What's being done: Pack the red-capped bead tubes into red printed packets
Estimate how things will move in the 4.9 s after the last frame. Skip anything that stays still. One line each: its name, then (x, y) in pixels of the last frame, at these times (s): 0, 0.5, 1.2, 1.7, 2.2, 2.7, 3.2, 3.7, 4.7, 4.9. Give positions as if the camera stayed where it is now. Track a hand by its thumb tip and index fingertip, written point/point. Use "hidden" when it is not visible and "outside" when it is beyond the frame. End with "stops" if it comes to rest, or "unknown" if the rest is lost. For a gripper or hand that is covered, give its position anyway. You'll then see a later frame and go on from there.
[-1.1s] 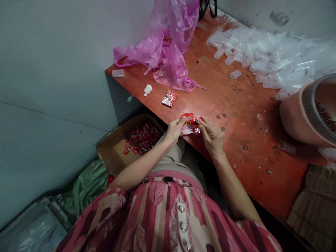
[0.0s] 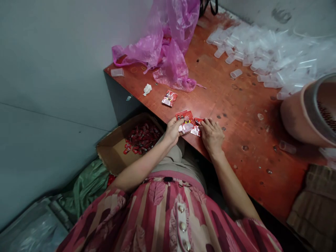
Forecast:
stack of red printed packets: (185, 122) (185, 121) (185, 122) (186, 123) (185, 122) (190, 125) (193, 124) (192, 125) (183, 122) (181, 122)
left hand: (186, 119)/(185, 118) (186, 118)/(184, 119) (190, 119)/(187, 119) (189, 119)/(186, 119) (189, 118)/(185, 120) (186, 114)/(195, 118) (195, 120)/(194, 119) (194, 118)/(194, 119) (187, 120)/(184, 116) (186, 120)/(182, 117)
right hand: (201, 126)/(200, 122) (203, 125)/(201, 121) (202, 123)/(203, 116) (201, 125)/(200, 122) (207, 123)/(206, 122) (199, 125)/(199, 122) (202, 120)/(199, 120) (200, 119)/(198, 121) (202, 128)/(200, 121) (199, 129)/(197, 124)

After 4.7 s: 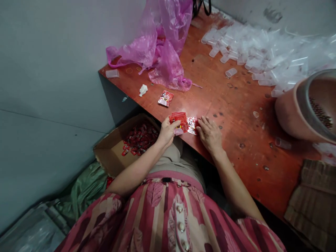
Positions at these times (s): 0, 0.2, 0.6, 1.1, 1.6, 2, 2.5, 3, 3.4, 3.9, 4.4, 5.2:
stack of red printed packets: (179, 122) (177, 123) (175, 124) (183, 129) (177, 127) (183, 129) (178, 127) (182, 129) (178, 128) (181, 129) (177, 127) (177, 127)
left hand: (183, 120)/(180, 117) (181, 120)/(178, 117) (180, 121)/(177, 118) (187, 126)/(184, 123) (181, 124)/(178, 122) (187, 127)/(183, 124) (182, 125)/(178, 124) (186, 127)/(183, 124) (182, 125)/(179, 123) (184, 125)/(182, 124) (180, 124)/(178, 123) (180, 124)/(178, 122)
right hand: (198, 127)/(196, 121) (195, 129)/(193, 124) (199, 129)/(196, 126) (193, 129)/(192, 122) (199, 129)/(197, 124) (192, 129)/(191, 122) (196, 128)/(195, 126) (195, 128)/(194, 122) (195, 129)/(193, 126) (190, 130)/(187, 124) (195, 128)/(194, 125) (194, 128)/(194, 122)

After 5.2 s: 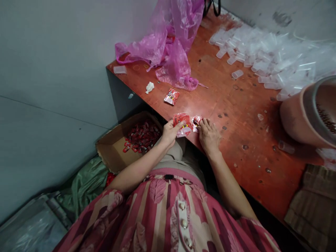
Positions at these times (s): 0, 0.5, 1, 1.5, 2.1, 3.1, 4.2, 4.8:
left hand: (186, 122)/(183, 120) (178, 116)/(187, 119) (187, 124)/(184, 122) (184, 120)/(185, 122) (184, 126)/(181, 124) (183, 121)/(182, 122) (188, 127)/(186, 126) (182, 121)/(182, 124)
right hand: (199, 127)/(199, 121) (195, 129)/(192, 121) (200, 129)/(199, 124) (202, 127)/(200, 124) (201, 126)/(200, 123) (208, 130)/(206, 124) (202, 128)/(202, 123) (201, 126)/(200, 123)

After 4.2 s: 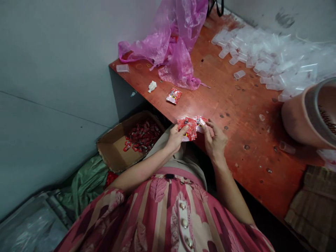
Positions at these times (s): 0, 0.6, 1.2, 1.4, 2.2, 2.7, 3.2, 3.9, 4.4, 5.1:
stack of red printed packets: (187, 129) (184, 126) (187, 127) (186, 127) (188, 127) (190, 127) (191, 128) (183, 125) (182, 124) (191, 110)
left hand: (190, 126)/(188, 125) (184, 120)/(184, 123) (191, 125)/(189, 124) (190, 125)/(187, 124) (186, 120)/(187, 123) (188, 120)/(191, 122) (193, 124)/(191, 124) (186, 122)/(184, 122) (184, 120)/(183, 121) (195, 116)/(190, 111)
right hand: (204, 127)/(204, 122) (203, 125)/(202, 122) (204, 125)/(203, 119) (204, 126)/(203, 122) (206, 125)/(202, 124) (201, 127)/(197, 124) (199, 127)/(197, 126) (205, 124)/(203, 119) (206, 125)/(202, 122) (197, 113)/(200, 100)

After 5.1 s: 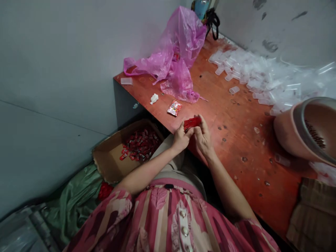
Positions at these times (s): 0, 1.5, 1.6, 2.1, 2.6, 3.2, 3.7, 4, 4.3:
stack of red printed packets: (192, 123) (197, 130) (198, 127) (201, 123) (201, 123) (200, 123) (201, 125) (201, 122) (199, 122)
left hand: (196, 129)/(191, 124) (192, 131)/(195, 125) (193, 129)/(195, 124) (198, 126)/(200, 121) (198, 126)/(208, 112) (196, 127)/(201, 115) (196, 127)/(200, 121) (197, 123)/(197, 123) (194, 124)/(194, 122)
right hand: (198, 126)/(201, 114) (202, 132)/(202, 126) (202, 131)/(207, 120) (202, 127)/(210, 113) (205, 124)/(201, 121) (210, 123)/(207, 123) (209, 124)/(205, 123) (213, 120)/(206, 121) (204, 123)/(204, 117)

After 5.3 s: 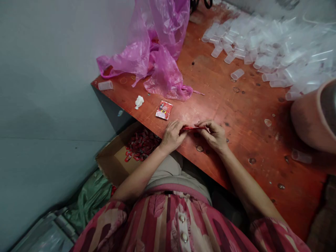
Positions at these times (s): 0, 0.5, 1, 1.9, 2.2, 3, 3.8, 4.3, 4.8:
stack of red printed packets: (193, 129) (192, 132) (192, 128) (198, 115) stops
red printed packets: (164, 110) (164, 110) (164, 110) (165, 110) (162, 110) (163, 110) (145, 124) (145, 126) (149, 125)
left hand: (188, 130)/(188, 127) (187, 134)/(187, 130) (188, 129)/(188, 128) (158, 114)/(161, 109) (153, 115)/(157, 110) (146, 117)/(154, 120) (141, 123)/(147, 124) (143, 127)/(146, 126) (143, 125)/(151, 128)
right hand: (201, 130)/(200, 128) (197, 134)/(194, 127) (194, 132)/(193, 125) (171, 113)/(170, 107) (166, 112)/(168, 102) (162, 118)/(162, 117) (148, 132)/(144, 122) (164, 116)/(165, 109) (155, 131)/(148, 125)

